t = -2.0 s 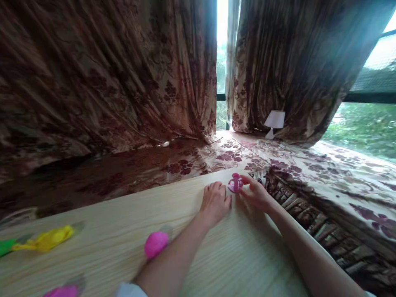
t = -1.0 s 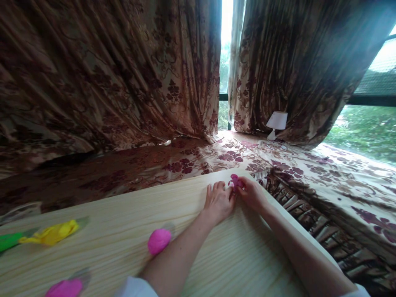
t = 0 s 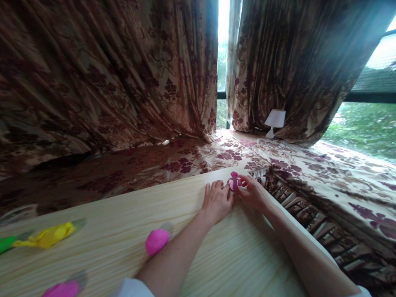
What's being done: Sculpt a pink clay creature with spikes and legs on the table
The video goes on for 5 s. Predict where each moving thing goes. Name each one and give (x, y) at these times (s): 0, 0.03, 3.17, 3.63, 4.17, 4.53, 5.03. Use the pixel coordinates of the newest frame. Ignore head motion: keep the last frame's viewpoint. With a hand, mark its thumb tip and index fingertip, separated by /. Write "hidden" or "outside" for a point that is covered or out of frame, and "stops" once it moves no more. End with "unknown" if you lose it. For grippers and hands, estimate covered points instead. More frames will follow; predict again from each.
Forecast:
large bright pink clay lump: (157, 242) (157, 242) hidden hidden outside outside outside

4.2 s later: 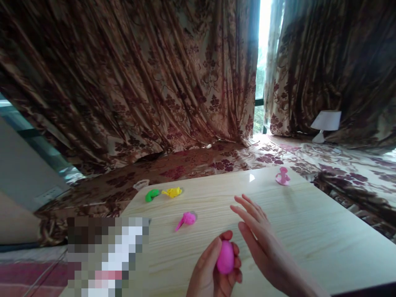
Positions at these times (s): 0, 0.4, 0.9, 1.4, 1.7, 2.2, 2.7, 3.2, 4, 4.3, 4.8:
large bright pink clay lump: (225, 257) (231, 252) (235, 260) (239, 263) (241, 266) (241, 271) (236, 245) (230, 251) hidden hidden hidden
right hand: (246, 227)/(232, 208) (239, 266)/(232, 237) (244, 284)/(238, 240) (240, 284)/(234, 249) (238, 284)/(231, 259) (241, 287)/(235, 269) (244, 252)/(234, 240) (228, 225)/(224, 211) (219, 247)/(214, 227) outside/(209, 265) (220, 295)/(208, 259)

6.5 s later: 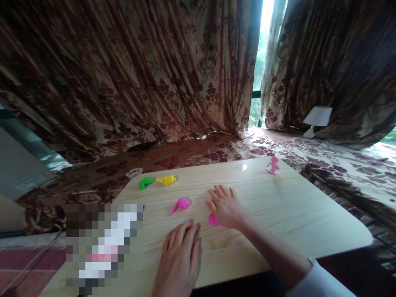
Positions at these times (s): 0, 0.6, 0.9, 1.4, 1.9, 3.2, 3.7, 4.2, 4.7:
large bright pink clay lump: (214, 219) (223, 215) (221, 223) (220, 232) (222, 235) (219, 239) (218, 241) (220, 236) (231, 215)
left hand: (197, 244)/(200, 227) (213, 225)/(217, 207) (215, 233)/(216, 216) (214, 244)/(216, 227) (213, 246)/(215, 229) unknown
right hand: (211, 205)/(210, 194) (233, 222)/(225, 209) (229, 231)/(225, 213) (228, 239)/(225, 223) (230, 247)/(225, 216) (235, 247)/(231, 223) (236, 247)/(234, 225) (237, 237)/(232, 221) (235, 201)/(229, 189)

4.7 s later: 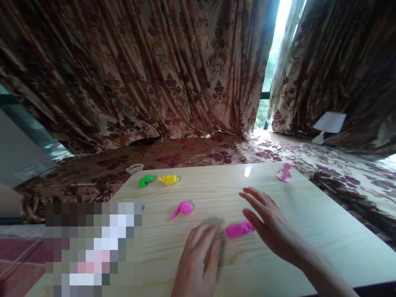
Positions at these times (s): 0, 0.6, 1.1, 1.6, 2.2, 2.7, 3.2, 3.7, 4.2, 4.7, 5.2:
large bright pink clay lump: (240, 229) (227, 231) (226, 230) hidden hidden (252, 266) (248, 238) (243, 241) (243, 244) stops
left hand: (215, 245)/(220, 231) (214, 266)/(208, 232) (214, 268)/(208, 234) (215, 267)/(209, 234) (214, 267)/(208, 234) (212, 262)/(207, 231) (235, 246)/(235, 222) (233, 252)/(234, 241) (232, 259)/(232, 230) (234, 255)/(239, 240) (234, 258)/(237, 238)
right hand: (246, 213)/(239, 197) (215, 210)/(216, 196) (217, 209)/(216, 197) (219, 222)/(218, 208) (217, 221)/(219, 204) outside/(222, 257) (258, 250)/(246, 227) (250, 242)/(248, 228) (251, 241)/(246, 233) (251, 249)/(246, 233) (251, 252)/(246, 238)

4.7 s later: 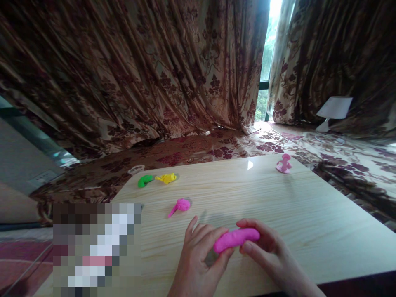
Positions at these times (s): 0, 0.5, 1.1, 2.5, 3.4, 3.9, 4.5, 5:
large bright pink clay lump: (236, 239) (235, 241) (237, 243) (237, 233) (221, 232) (220, 222) (218, 217) (222, 228)
left hand: (228, 250)/(232, 234) (228, 252)/(230, 232) (235, 252)/(237, 240) (227, 252)/(231, 233) (225, 250)/(229, 239) (224, 249)/(224, 229) (220, 244)/(212, 214) (215, 241)/(213, 216)
right hand: (244, 243)/(240, 227) (244, 246)/(240, 232) (245, 249)/(241, 234) (248, 226)/(244, 214) (225, 240)/(221, 236) (224, 231)/(222, 229) (223, 223)/(221, 223) (231, 237)/(222, 233)

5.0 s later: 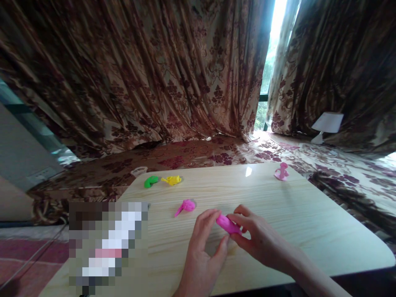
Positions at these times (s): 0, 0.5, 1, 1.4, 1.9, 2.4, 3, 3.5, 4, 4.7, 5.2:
large bright pink clay lump: (228, 225) (233, 227) (224, 236) (227, 232) (230, 228) (237, 227) (240, 235) (237, 235) (236, 233) (238, 229) hidden
left hand: (222, 236)/(221, 214) (234, 239)/(236, 229) (232, 235)/(234, 236) (233, 238)/(233, 235) (234, 235)/(235, 229) (233, 236)/(229, 218) (238, 242)/(236, 231) (240, 237)/(238, 228) (239, 238)/(239, 229) (226, 239)/(228, 224) (199, 236)/(201, 222)
right hand: (236, 233)/(228, 230) (235, 231)/(225, 214) (230, 236)/(214, 221) (228, 241)/(214, 220) (241, 234)/(233, 208) (249, 234)/(246, 216) (248, 241)/(244, 228) (248, 238)/(240, 225) (249, 240)/(243, 221) (250, 227)/(244, 207) (225, 261)/(219, 231)

